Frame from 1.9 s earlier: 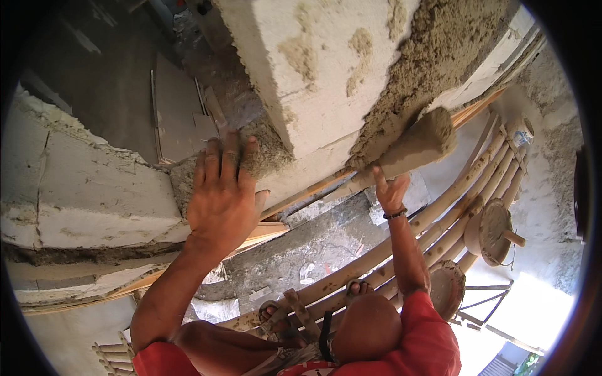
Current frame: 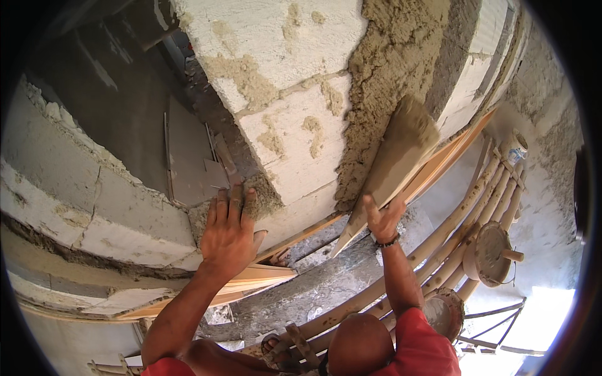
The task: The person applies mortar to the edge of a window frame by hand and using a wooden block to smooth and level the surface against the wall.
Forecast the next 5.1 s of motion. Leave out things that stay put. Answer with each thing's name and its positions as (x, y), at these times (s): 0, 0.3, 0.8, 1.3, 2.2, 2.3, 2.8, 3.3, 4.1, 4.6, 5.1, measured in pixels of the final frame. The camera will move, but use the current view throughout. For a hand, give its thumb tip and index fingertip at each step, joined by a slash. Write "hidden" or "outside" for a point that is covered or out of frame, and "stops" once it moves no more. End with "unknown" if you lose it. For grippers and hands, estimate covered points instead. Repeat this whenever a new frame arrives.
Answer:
long wooden screed board: (393, 164) (416, 144) (412, 131) (406, 135) (392, 120) (386, 144) (458, 35) (410, 57) (430, 48) (416, 68) (445, 94)
right hand: (363, 196)/(384, 180) (376, 177)/(399, 161) (378, 167)/(401, 151) (370, 169)/(396, 152) (367, 159)/(394, 154) (360, 174)/(387, 169) (443, 28)/(467, 67) (390, 92)/(425, 110) (409, 59)/(442, 84) (385, 113)/(420, 123) (422, 88)/(449, 112)

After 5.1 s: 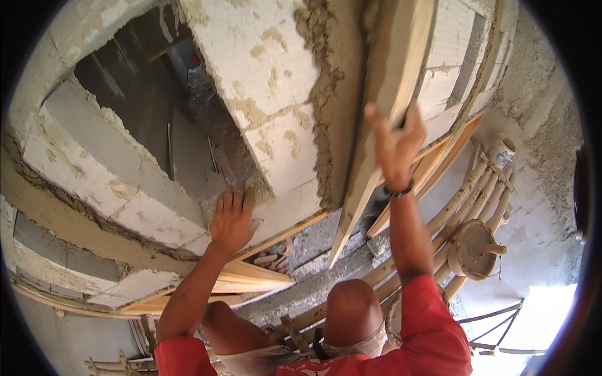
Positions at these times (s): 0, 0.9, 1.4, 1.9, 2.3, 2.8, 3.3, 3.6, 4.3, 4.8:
long wooden screed board: (384, 108) (330, 173) (385, 164) (378, 164) (360, 178) (369, 120) (376, 93) (359, 158) (370, 130) (361, 164)
right hand: (362, 107)/(390, 121) (316, 195)/(337, 187) (369, 178)/(383, 174) (355, 183)/(374, 174) (339, 195)/(361, 185) (349, 145)/(370, 147) (351, 116)/(376, 120) (342, 175)/(361, 173) (346, 150)/(370, 144) (341, 180)/(361, 167)

